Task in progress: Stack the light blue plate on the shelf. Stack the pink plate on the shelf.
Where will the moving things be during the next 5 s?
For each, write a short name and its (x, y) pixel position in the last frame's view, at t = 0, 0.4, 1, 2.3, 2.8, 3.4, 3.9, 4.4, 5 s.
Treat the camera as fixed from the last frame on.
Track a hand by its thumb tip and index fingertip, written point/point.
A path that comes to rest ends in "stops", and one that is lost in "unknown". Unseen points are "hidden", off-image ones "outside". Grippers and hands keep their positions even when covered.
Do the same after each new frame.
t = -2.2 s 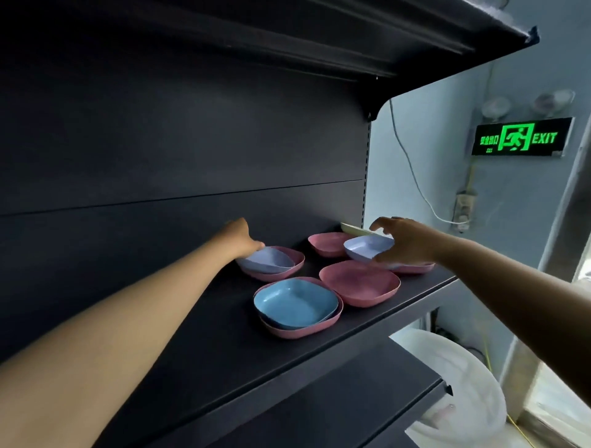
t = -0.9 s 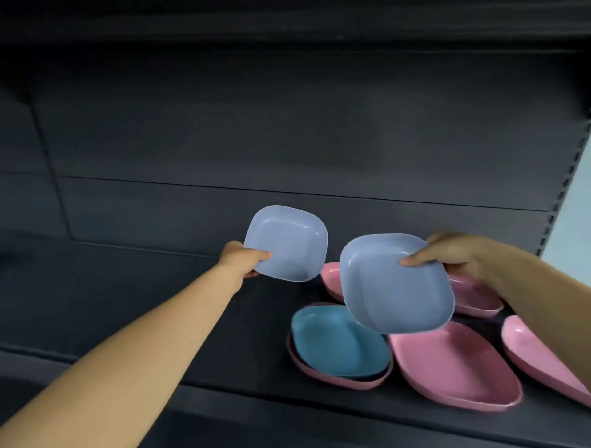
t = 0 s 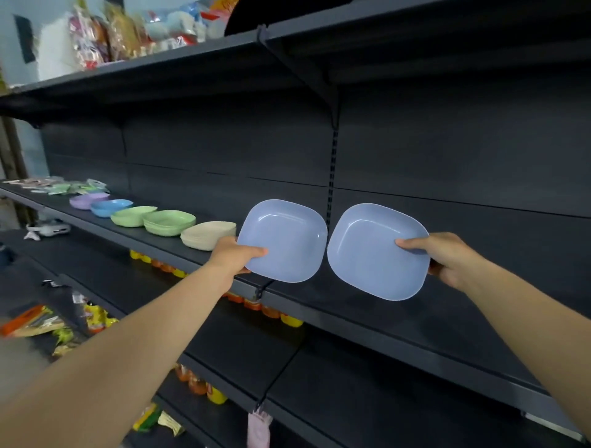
periwinkle square plate: (282, 240) (269, 225) (274, 249) hidden hidden hidden hidden hidden hidden
periwinkle square plate: (379, 251) (332, 232) (315, 235) (275, 248) stops
left hand: (267, 250)/(256, 242) (255, 228)/(248, 227) (267, 242)/(264, 234) (266, 248)/(273, 231) (285, 236)/(295, 220) (524, 315)/(525, 281) outside outside outside
right hand: (395, 245)/(400, 242) (342, 225)/(346, 224) (322, 230)/(328, 231) (281, 255)/(282, 239) (332, 253)/(354, 239) outside outside outside outside

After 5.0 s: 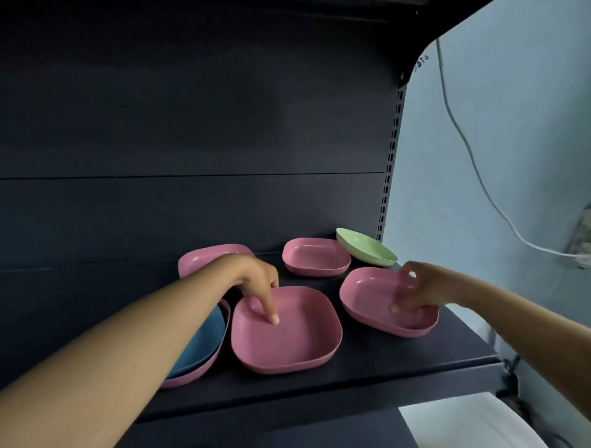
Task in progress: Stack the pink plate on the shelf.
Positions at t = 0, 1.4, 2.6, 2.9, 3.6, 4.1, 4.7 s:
pink square plate: (286, 328) outside hidden hidden outside outside outside
pink square plate: (388, 300) outside outside outside outside outside outside
left hand: (277, 323)/(274, 313) outside unknown
right hand: (390, 311)/(399, 288) outside/(6, 241) outside outside outside outside outside

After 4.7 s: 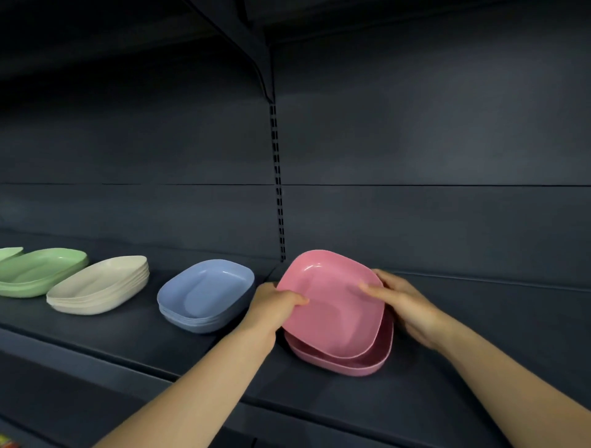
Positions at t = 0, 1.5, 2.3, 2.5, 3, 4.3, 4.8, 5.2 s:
pink square plate: (331, 303) (348, 334) stops
left hand: (305, 298)/(301, 292) (470, 343)/(447, 280) outside outside outside outside outside outside
right hand: (354, 287)/(347, 277) outside/(588, 321) outside outside outside outside outside outside

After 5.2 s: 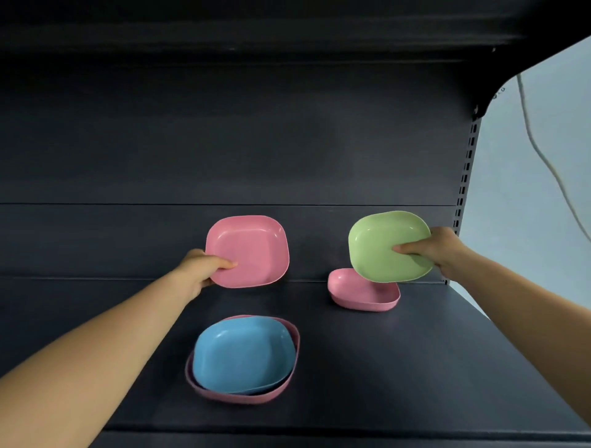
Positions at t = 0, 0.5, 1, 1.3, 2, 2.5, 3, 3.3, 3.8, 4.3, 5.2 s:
pink square plate: (248, 251) outside outside outside outside outside stops
light green square plate: (391, 247) (181, 271) outside outside outside outside outside outside outside outside outside
left hand: (236, 267)/(228, 258) outside outside outside outside outside outside outside outside outside outside
right hand: (391, 251)/(408, 242) (201, 269)/(239, 256) outside outside outside outside outside outside outside outside outside

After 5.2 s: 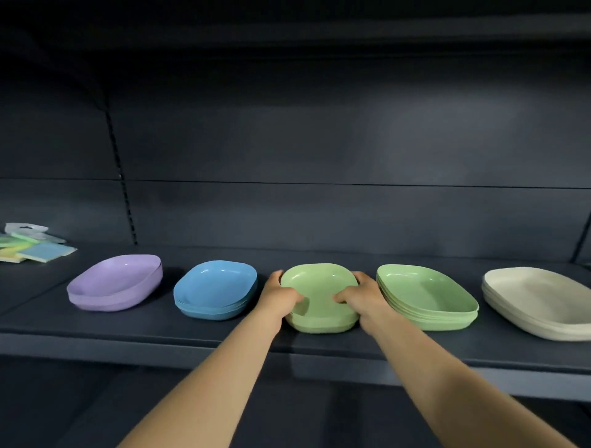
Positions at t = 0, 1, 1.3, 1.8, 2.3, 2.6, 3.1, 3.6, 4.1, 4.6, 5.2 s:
left hand: (301, 297)/(285, 269) outside outside outside outside outside outside outside outside outside outside
right hand: (334, 301)/(339, 279) outside outside outside outside outside outside outside outside outside outside

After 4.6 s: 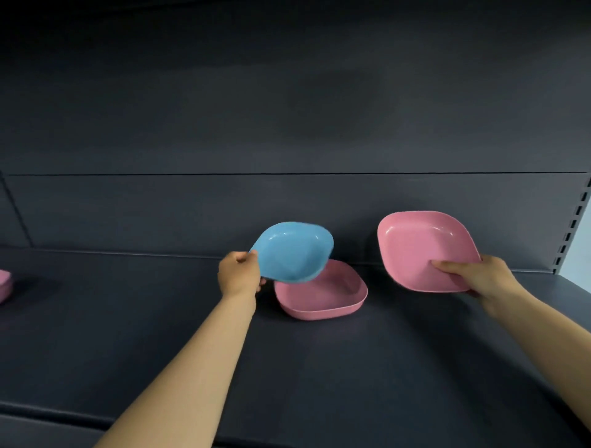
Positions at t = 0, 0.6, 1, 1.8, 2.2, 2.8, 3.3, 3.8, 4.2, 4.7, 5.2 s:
pink square plate: (428, 251) (240, 217) outside outside outside outside outside hidden hidden hidden hidden
sky blue square plate: (292, 251) (45, 244) outside outside outside outside outside outside outside outside outside
left hand: (251, 252)/(254, 255) (44, 266)/(41, 262) outside outside outside outside outside outside outside outside outside
right hand: (431, 264)/(447, 259) (236, 228)/(262, 233) outside outside outside/(10, 297) outside outside outside outside outside outside

